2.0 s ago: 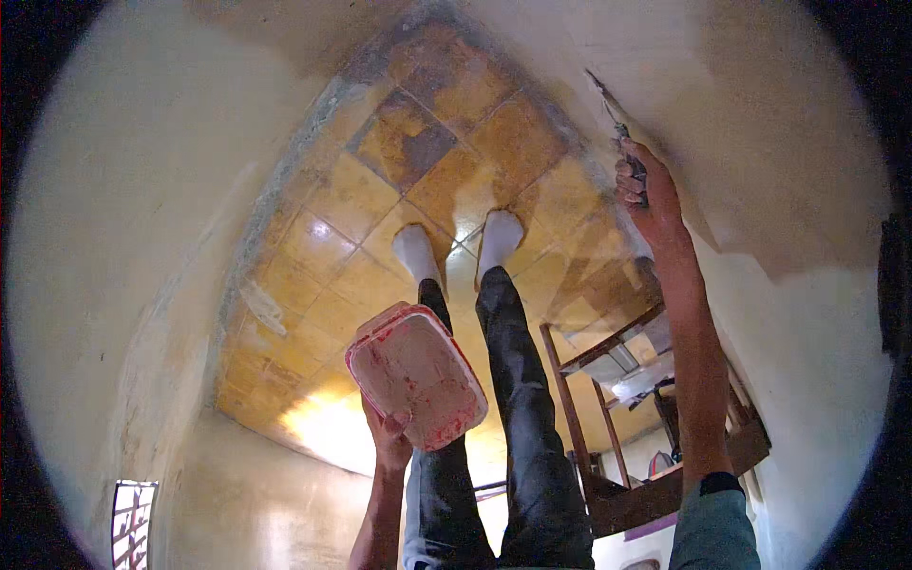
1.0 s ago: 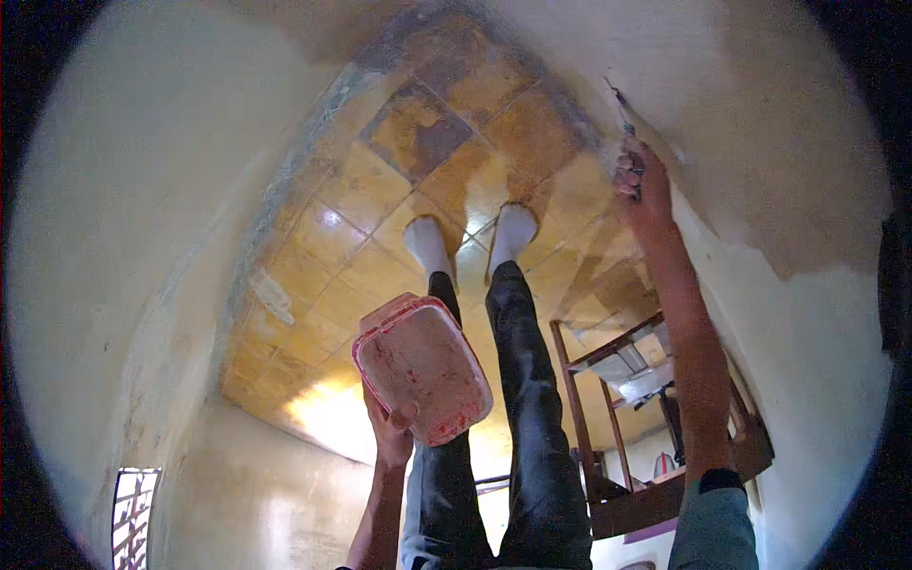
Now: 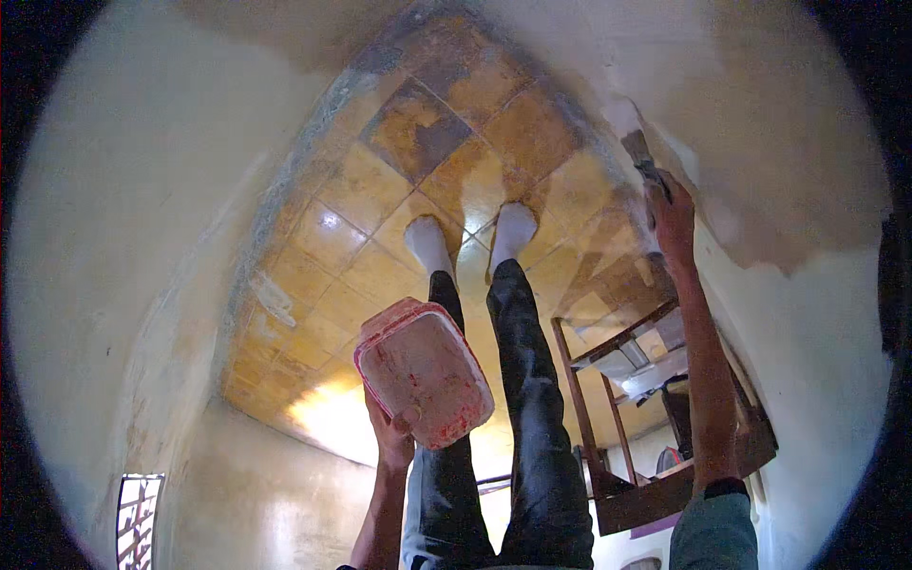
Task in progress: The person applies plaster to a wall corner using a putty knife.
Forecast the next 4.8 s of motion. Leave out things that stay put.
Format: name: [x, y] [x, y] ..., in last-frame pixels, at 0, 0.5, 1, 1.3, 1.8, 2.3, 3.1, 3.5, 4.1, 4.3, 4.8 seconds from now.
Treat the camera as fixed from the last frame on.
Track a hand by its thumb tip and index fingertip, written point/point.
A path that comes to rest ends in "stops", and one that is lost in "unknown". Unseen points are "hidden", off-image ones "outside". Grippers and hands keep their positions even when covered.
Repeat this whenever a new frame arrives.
putty knife: [646, 162] [647, 149] [661, 179] [611, 165] [610, 116] [627, 150] [640, 140] [614, 100] [605, 131] [610, 94] [597, 150]
left hand: [405, 413]/[379, 365] [399, 416]/[372, 372] [389, 413]/[363, 365] [398, 415]/[370, 363] [398, 417]/[368, 363] [390, 418]/[360, 364] [398, 423]/[369, 366] [398, 423]/[370, 363] [401, 430]/[369, 366] stops
right hand: [652, 186]/[646, 175] [646, 171]/[660, 151] [665, 205]/[680, 190] [611, 193]/[619, 183] [602, 132]/[599, 132] [616, 171]/[615, 172] [631, 159]/[628, 162] [615, 114]/[615, 115] [610, 145]/[610, 146] [601, 109]/[600, 110] [595, 162]/[594, 163]

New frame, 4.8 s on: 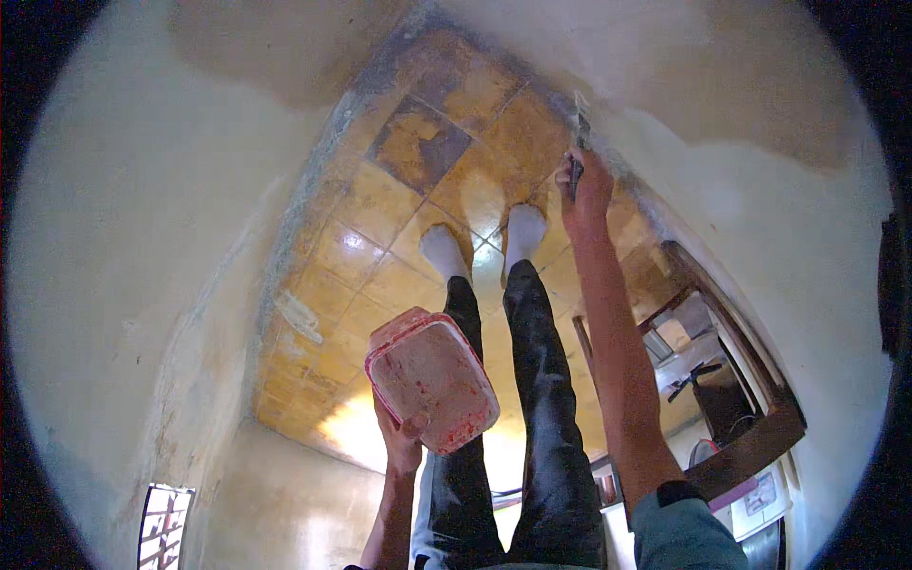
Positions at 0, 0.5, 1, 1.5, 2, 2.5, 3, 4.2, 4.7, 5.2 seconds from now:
putty knife: [579, 140] [605, 124] [601, 164] [602, 110] [611, 141] [606, 138] [605, 125] [610, 138] [594, 149] [611, 134]
right hand: [579, 151]/[578, 153] [602, 140]/[601, 140] [599, 178]/[601, 176] [609, 115]/[610, 117] [612, 149]/[612, 152] [598, 157]/[599, 158] [609, 130]/[612, 135] [608, 155]/[609, 157] [598, 156]/[598, 157] [606, 150]/[606, 152]

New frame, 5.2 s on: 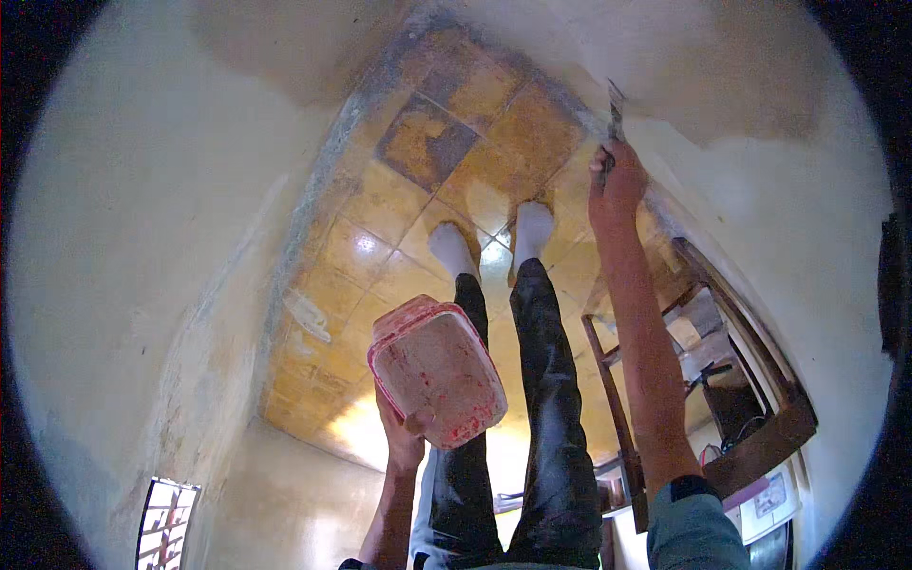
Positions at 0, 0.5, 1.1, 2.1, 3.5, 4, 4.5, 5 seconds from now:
putty knife: [614, 125] [593, 99] [598, 105] [593, 49] [584, 82] [567, 52] [590, 175] [608, 123]
right hand: [610, 142]/[609, 144] [588, 114]/[588, 115] [603, 113]/[606, 115] [604, 53]/[610, 56] [591, 97]/[583, 90] [578, 56]/[573, 49] [601, 183]/[592, 176] [618, 129]/[616, 127]

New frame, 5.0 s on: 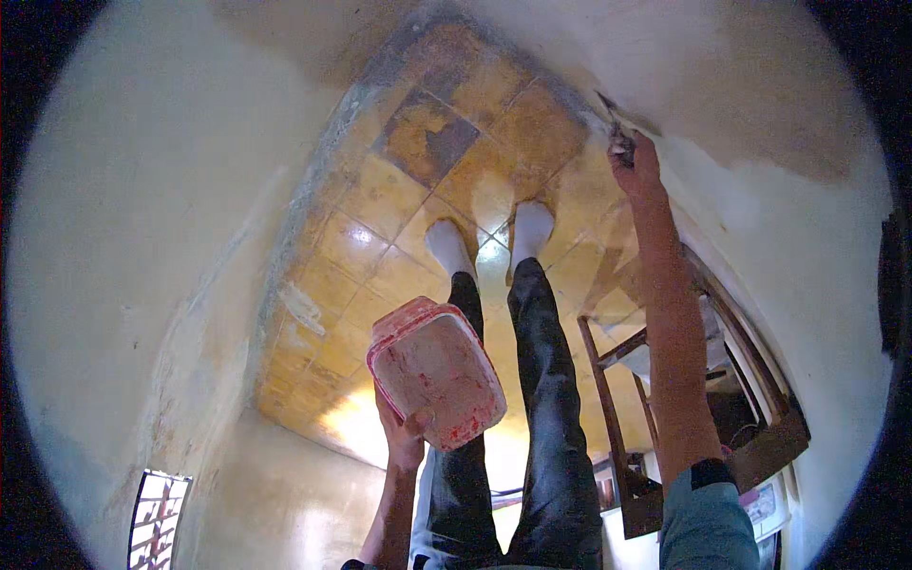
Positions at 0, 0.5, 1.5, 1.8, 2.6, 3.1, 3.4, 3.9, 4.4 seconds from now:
putty knife: [616, 125] [632, 125] [619, 165] [619, 136] [642, 147] [601, 149] [607, 135] [622, 175] [603, 125]
left hand: [419, 414]/[391, 366] [429, 413]/[397, 364] [422, 414]/[394, 366] [431, 410]/[395, 361] [426, 412]/[388, 360] [424, 405]/[389, 358] [435, 407]/[399, 356] [441, 409]/[398, 356] [428, 408]/[391, 357]
right hand: [625, 133]/[623, 130] [640, 130]/[642, 130] [631, 165]/[616, 157] [616, 139]/[608, 131] [650, 151]/[639, 142] [612, 146]/[597, 146] [614, 134]/[601, 134] [633, 169]/[617, 166] [613, 124]/[601, 126]

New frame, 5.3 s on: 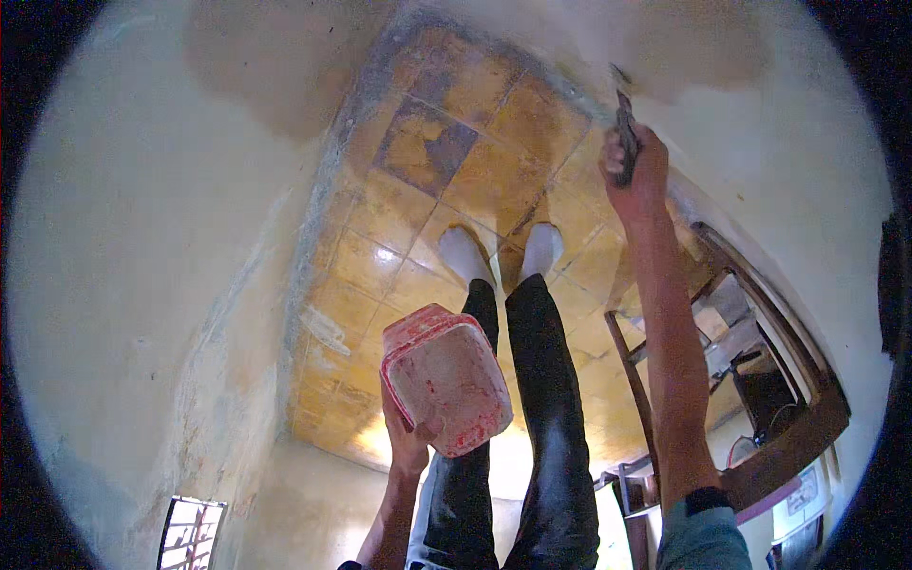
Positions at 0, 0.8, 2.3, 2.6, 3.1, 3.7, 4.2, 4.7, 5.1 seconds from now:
left hand: [436, 420]/[395, 367] [426, 436]/[390, 374] unknown
right hand: [626, 126]/[616, 129] [639, 145]/[619, 148] unknown

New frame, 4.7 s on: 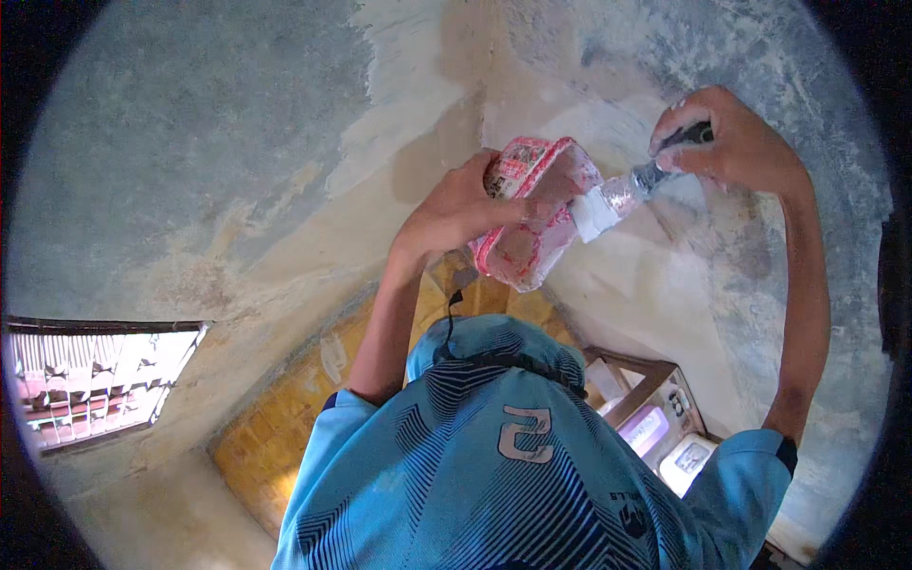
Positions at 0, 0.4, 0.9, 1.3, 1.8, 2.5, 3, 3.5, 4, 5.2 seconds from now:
red plastic plaster tub: [533, 211] [545, 214] [550, 212] [551, 212] [547, 210] [540, 198] [528, 236] [387, 360] [357, 434] [233, 509]
putty knife: [640, 181] [618, 206] [604, 212] [599, 216] [587, 227] [604, 233] [584, 258] [438, 325] [388, 407] [219, 491]
left hand: [530, 212]/[507, 172] [548, 227]/[515, 170] [557, 234]/[522, 172] [562, 229]/[521, 174] [566, 228]/[517, 173] [552, 220]/[504, 160] [538, 255]/[480, 208] [383, 372]/[373, 372] [353, 444]/[354, 443] [231, 521]/[234, 510]
right hand: [677, 166]/[674, 151] [652, 177]/[649, 168] [633, 197]/[628, 184] [624, 197]/[623, 185] [609, 208]/[609, 203] [641, 215]/[636, 210] [618, 235]/[610, 234] [466, 306]/[457, 307] [406, 400]/[402, 399] [225, 491]/[225, 491]

